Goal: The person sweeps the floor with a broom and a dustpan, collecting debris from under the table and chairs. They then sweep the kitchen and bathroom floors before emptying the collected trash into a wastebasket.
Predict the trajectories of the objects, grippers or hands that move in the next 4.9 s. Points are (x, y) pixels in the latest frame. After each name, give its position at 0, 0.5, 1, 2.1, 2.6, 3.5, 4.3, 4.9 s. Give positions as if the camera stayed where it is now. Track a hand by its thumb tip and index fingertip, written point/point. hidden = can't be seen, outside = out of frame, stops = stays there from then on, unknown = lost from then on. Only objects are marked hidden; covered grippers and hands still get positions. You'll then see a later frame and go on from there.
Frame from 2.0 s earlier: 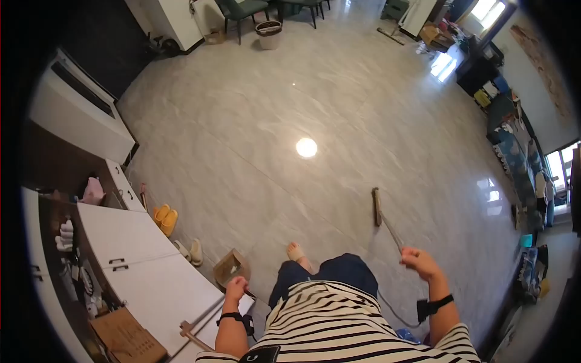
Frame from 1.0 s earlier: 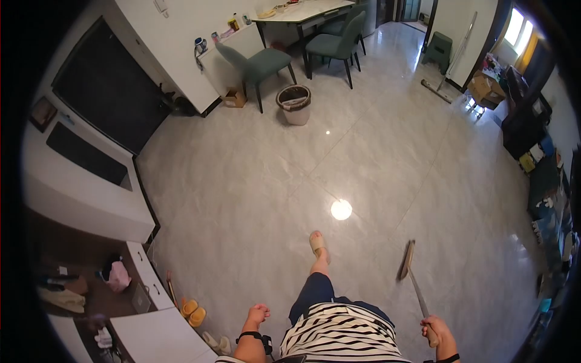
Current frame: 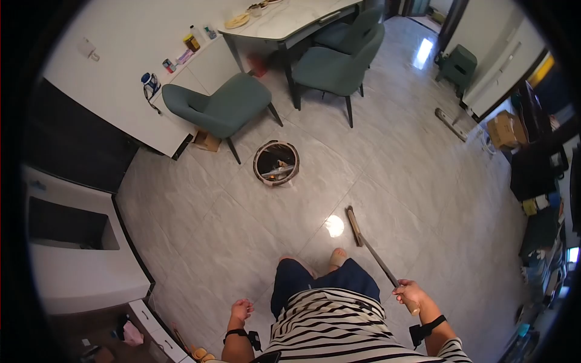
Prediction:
long-handled broom: (375, 255) (347, 175) (332, 144) (292, 135) (385, 168) (424, 188) (316, 303) (254, 328)
left hand: (248, 301)/(249, 301) (223, 206)/(225, 207) (208, 182)/(209, 184) (195, 155)/(196, 157) (243, 143)/(242, 146) (380, 93)/(379, 95) (432, 217)/(428, 215) (385, 353)/(385, 350)
right hand: (394, 292)/(397, 283) (358, 213)/(367, 208) (343, 163)/(351, 165) (276, 163)/(291, 168) (366, 199)/(373, 202) (407, 188)/(403, 201) (314, 277)/(307, 277) (268, 317)/(262, 311)

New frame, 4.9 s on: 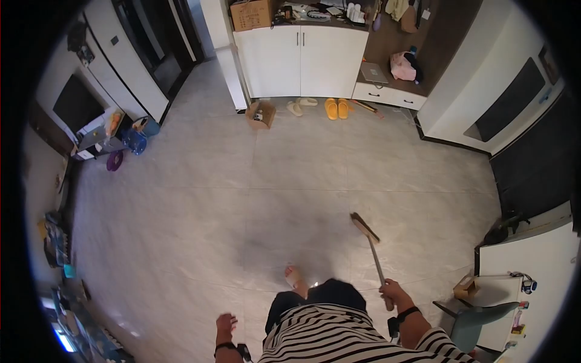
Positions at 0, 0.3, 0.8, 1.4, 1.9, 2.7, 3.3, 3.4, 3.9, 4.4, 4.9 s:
long-handled broom: (375, 257) (368, 236) (357, 193) (296, 138) (315, 175) (351, 246) (342, 345) (331, 356) outside outside outside
brown long-handled dustpan: (260, 114) (260, 114) (260, 114) (260, 114) (260, 114) (376, 175) (425, 318) (417, 337) outside outside outside
left hand: (230, 314)/(231, 314) (213, 207)/(213, 208) (207, 103)/(201, 97) (229, 49)/(235, 46) unknown
right hand: (379, 290)/(381, 281) (372, 273)/(374, 267) (351, 211)/(357, 213) (268, 145)/(264, 150) unknown

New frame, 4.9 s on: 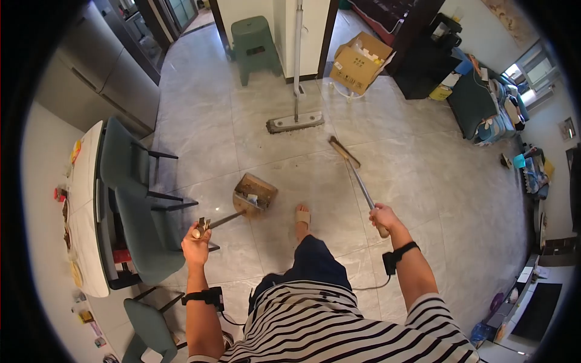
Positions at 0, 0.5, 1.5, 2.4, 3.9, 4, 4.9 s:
long-handled broom: (359, 180) (311, 154) (262, 159) (244, 112) (237, 130) (234, 127) (246, 108)
brown long-handled dustpan: (253, 197) (257, 140) (212, 149) (213, 131) (207, 152) (205, 150) (220, 129)
left hand: (209, 231)/(198, 223) (222, 161)/(219, 154) (193, 171)/(190, 169) (194, 164)/(188, 164) (191, 189)/(185, 191) (189, 186)/(183, 188) (202, 169)/(195, 171)
right hand: (371, 213)/(371, 208) (321, 184)/(323, 182) (300, 168)/(301, 168) (277, 98)/(277, 106) (263, 116)/(261, 123) (263, 106)/(262, 115) (280, 103)/(279, 108)

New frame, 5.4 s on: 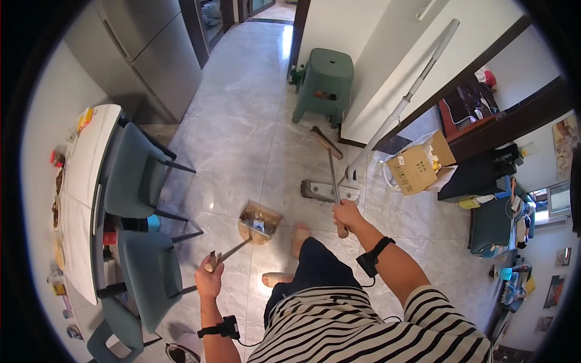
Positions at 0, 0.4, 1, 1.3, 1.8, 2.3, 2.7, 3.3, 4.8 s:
long-handled broom: (332, 177) (321, 137) (312, 118) (322, 120) (322, 142) (311, 151) (301, 153) (306, 137) (286, 174)
brown long-handled dustpan: (259, 224) (258, 170) (258, 159) (251, 159) (249, 162) (265, 168) (267, 172) (262, 172) (257, 161)
left hand: (221, 266)/(214, 256) (214, 210)/(206, 203) (206, 207)/(202, 203) (202, 207)/(198, 203) (198, 206)/(196, 202) (203, 207)/(199, 203) (201, 202)/(198, 201) (197, 205)/(194, 204) (206, 200)/(203, 196)
right hand: (333, 208)/(333, 208) (309, 169)/(311, 168) (297, 140)/(302, 141) (326, 147)/(328, 147) (326, 176)/(328, 178) (296, 193)/(305, 188) (286, 185)/(295, 180) (300, 164)/(306, 159) (317, 202)/(315, 205)

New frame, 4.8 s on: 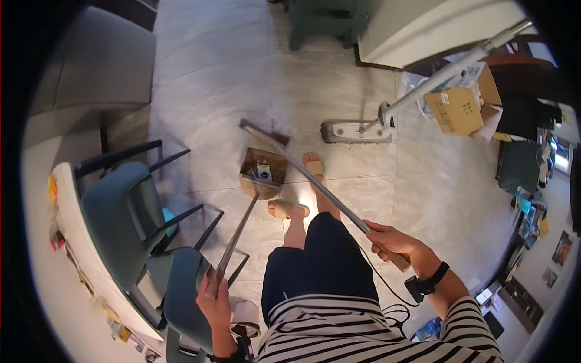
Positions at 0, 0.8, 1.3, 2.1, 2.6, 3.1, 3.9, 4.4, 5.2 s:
long-handled broom: (313, 181) (332, 146) (313, 199) (206, 166) (264, 220) (241, 182) (258, 213) (313, 169) (360, 171)
brown long-handled dustpan: (262, 174) (243, 208) (233, 226) (202, 251) (196, 266) (202, 265) (194, 262) (206, 242) (255, 194)
left hand: (222, 282)/(215, 272) (218, 283)/(207, 272) (218, 289)/(208, 278) (209, 308)/(202, 302) (206, 307)/(200, 302) (204, 307)/(196, 302) (210, 313)/(198, 306) (204, 309)/(192, 299) (213, 284)/(200, 272)
right hand: (369, 234)/(363, 224) (364, 187)/(361, 176) (387, 236)/(379, 214) (242, 174)/(245, 167) (371, 220)/(354, 188) (313, 189)/(298, 178) (350, 194)/(328, 192) (415, 208)/(404, 182) (402, 211)/(398, 194)

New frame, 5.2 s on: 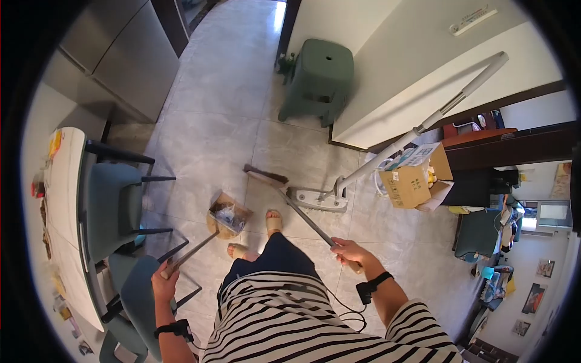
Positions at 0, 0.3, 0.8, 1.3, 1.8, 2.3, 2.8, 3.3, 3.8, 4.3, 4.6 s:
long-handled broom: (304, 217) (306, 191) (271, 223) (251, 207) (259, 309) (246, 313) (279, 350) (282, 351) (251, 362) (221, 362) outside
brown long-handled dustpan: (228, 216) (224, 215) (222, 222) (215, 263) (240, 328) (270, 356) (290, 358) (308, 360) outside outside outside
left hand: (178, 272)/(170, 261) (181, 276)/(174, 267) (197, 286)/(188, 279) (223, 337)/(214, 332) outside outside outside (345, 360)/(342, 361) outside outside outside
right hand: (332, 248)/(332, 239) (339, 233)/(338, 222) (314, 233)/(309, 227) (293, 221)/(289, 210) (293, 300)/(287, 287) (274, 315)/(264, 300) (289, 342)/(281, 333) (288, 346)/(279, 338) (255, 356)/(247, 348) (219, 358)/(215, 347) outside/(206, 357)

